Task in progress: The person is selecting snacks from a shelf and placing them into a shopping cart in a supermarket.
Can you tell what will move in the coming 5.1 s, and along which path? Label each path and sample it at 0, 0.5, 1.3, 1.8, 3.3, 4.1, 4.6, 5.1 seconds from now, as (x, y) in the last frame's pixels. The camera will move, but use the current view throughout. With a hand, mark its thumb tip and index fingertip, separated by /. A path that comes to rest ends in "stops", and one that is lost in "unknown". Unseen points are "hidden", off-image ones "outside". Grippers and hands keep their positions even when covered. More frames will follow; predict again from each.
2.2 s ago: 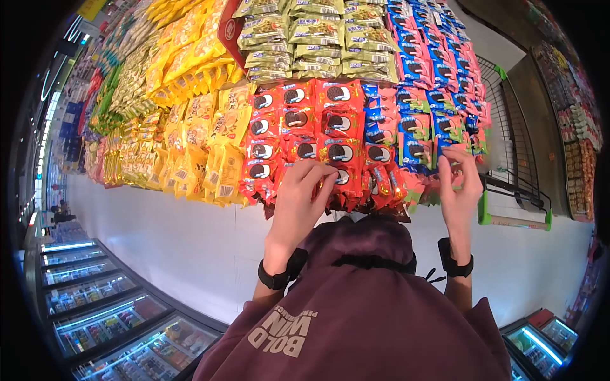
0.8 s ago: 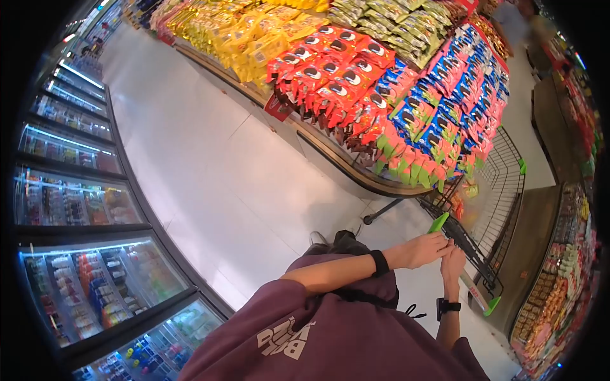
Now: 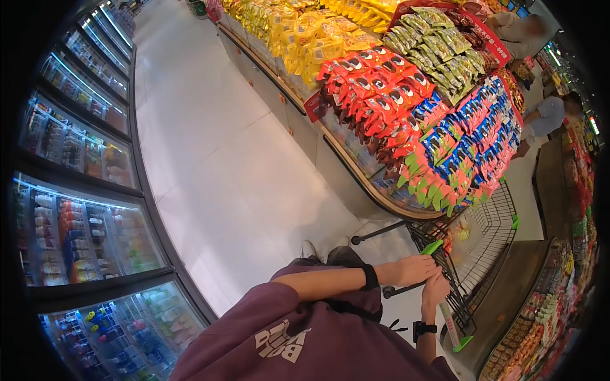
wire shopping cart with green trim: (469, 250) (474, 248) (486, 241) (495, 223) (490, 238) (486, 240) stops
left hand: (418, 279)/(440, 268) (419, 279)/(441, 266) (422, 279)/(424, 274) (445, 256)/(450, 252) (441, 254)/(448, 249) stops
right hand: (438, 268)/(434, 274) (436, 271)/(430, 276) (438, 274)/(435, 276) (449, 246)/(451, 244) (454, 259)/(452, 257) (442, 258)/(445, 256) (449, 259)/(448, 263) (450, 260)/(449, 266)

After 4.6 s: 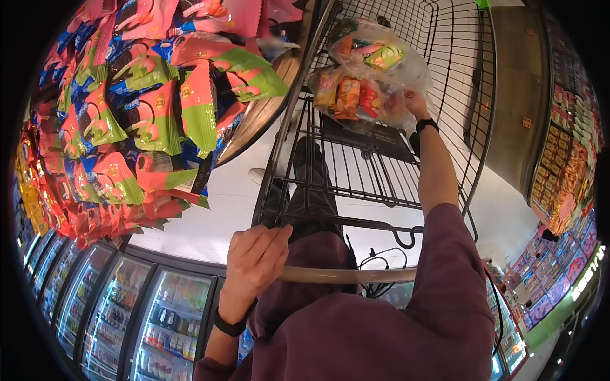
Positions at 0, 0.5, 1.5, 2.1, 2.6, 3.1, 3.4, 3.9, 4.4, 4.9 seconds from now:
wire shopping cart with green trim: (391, 135) (390, 139) (372, 326) (355, 243) (369, 265) (350, 320) (357, 330) (346, 342) (335, 336) (314, 337)
red French crepe biscuit packet: hidden (412, 97) (269, 323) (191, 377) outside outside outside outside outside outside
left hand: (280, 243)/(288, 227) (279, 242)/(288, 225) (255, 330)/(245, 307) (186, 379)/(175, 365) outside outside outside outside outside outside
right hand: (398, 94)/(402, 96) (400, 97)/(405, 104) (305, 330)/(310, 319) (304, 269)/(323, 260) (310, 281)/(324, 269) (320, 319)/(330, 314) (327, 328)/(336, 321) (341, 338)/(347, 337) (351, 344)/(350, 341) (347, 345)/(345, 344)

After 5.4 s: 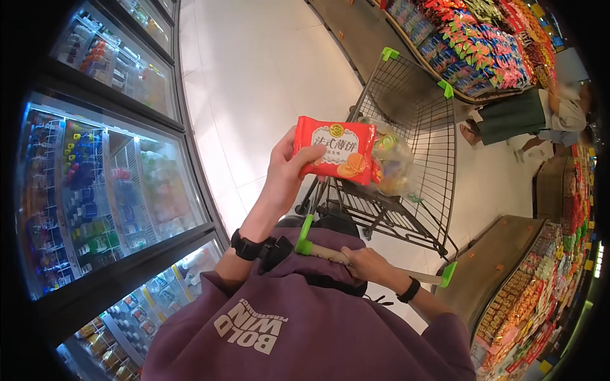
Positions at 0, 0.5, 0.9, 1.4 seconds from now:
wire shopping cart with green trim: (398, 157) (382, 147) (371, 118) (348, 59)
red French crepe biscuit packet: (335, 150) (305, 156) (304, 145) (327, 50)
left hand: (320, 147)/(322, 132) (289, 157)/(289, 136) (288, 144)/(288, 127) (315, 48)/(308, 41)
right hand: (348, 266)/(346, 255) (342, 258)/(339, 249) (323, 234)/(323, 219) (327, 167)/(339, 152)

